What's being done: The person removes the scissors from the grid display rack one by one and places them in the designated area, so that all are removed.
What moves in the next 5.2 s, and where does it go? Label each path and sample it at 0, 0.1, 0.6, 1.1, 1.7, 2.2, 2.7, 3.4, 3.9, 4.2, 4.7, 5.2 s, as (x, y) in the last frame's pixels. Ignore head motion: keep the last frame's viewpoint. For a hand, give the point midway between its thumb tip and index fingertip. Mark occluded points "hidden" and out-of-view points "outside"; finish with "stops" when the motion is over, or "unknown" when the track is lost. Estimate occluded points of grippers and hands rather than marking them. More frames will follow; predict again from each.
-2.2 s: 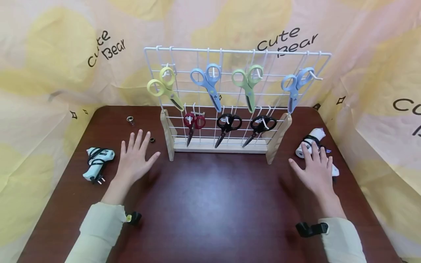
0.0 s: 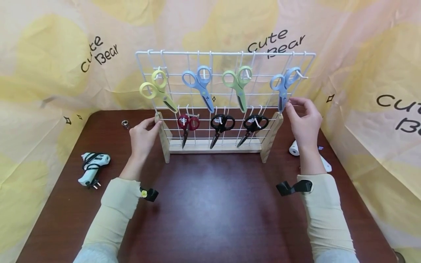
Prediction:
light blue scissors: (284, 88) (284, 89) (284, 89) (283, 90) (293, 90) (289, 132) (257, 181) (250, 194) stops
right hand: (293, 100) (290, 99) (286, 96) (287, 99) (296, 102) (291, 143) (261, 189) (256, 201) (259, 203) (259, 203) (260, 204) (262, 198)

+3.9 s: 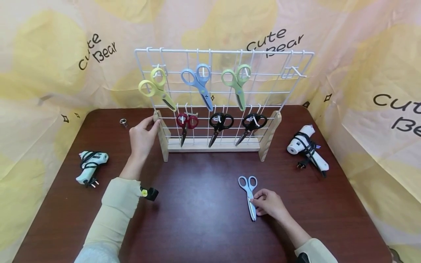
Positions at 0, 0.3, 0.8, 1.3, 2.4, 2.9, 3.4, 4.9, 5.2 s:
light green scissors: (238, 88) (238, 88) (238, 88) (238, 88) (238, 88) (237, 88) (235, 90) (227, 185) (226, 188)
right hand: (257, 201) (258, 201) (258, 202) (260, 196) (254, 100) (245, 99) (242, 102) (232, 195) (231, 197)

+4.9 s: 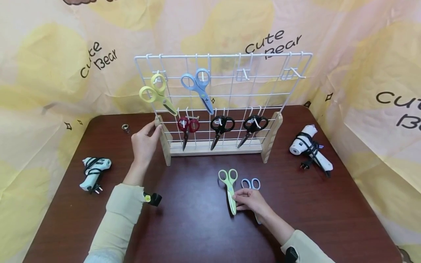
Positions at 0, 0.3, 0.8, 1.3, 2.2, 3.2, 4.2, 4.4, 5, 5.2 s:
light blue scissors: (201, 91) (201, 91) (201, 91) (201, 91) (201, 91) (201, 91) (200, 96) (199, 98) (200, 131) (199, 148)
right hand: (235, 197) (234, 200) (235, 202) (237, 202) (237, 199) (219, 102) (208, 103) (207, 106) (207, 141) (206, 159)

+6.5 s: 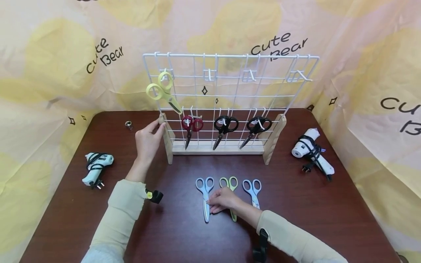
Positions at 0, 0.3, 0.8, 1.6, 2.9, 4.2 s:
yellow scissors: (167, 95) (167, 95) (167, 95) (167, 95) (167, 96) (173, 118)
right hand: (211, 204) (212, 204) (213, 205) (209, 143) (181, 96) (181, 124)

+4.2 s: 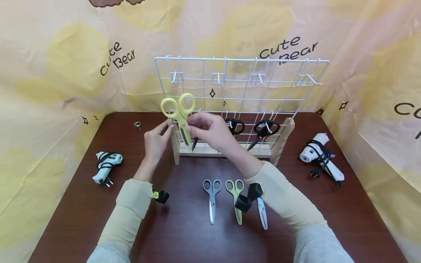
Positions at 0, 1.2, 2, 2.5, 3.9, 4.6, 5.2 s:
yellow scissors: (182, 120) (189, 197) stops
right hand: (189, 126) (194, 204) (193, 206) (193, 205) (203, 140) (200, 139) (203, 141)

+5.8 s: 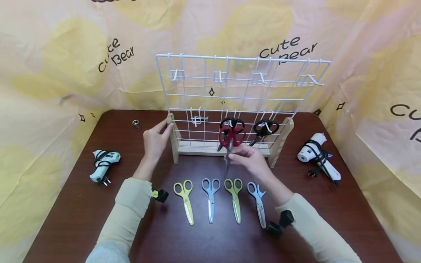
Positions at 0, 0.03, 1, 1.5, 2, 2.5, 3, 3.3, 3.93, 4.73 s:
red-handled scissors: (230, 147) (234, 148) (280, 191) (280, 196) stops
black scissors: (227, 133) (227, 133) (227, 133) (227, 133) (227, 133) (227, 133) (227, 133) (227, 133) (228, 135) (233, 143)
right hand: (234, 155) (238, 157) (284, 196) (283, 201) (285, 204) (288, 192) (259, 162) (240, 144) (231, 141) (237, 149)

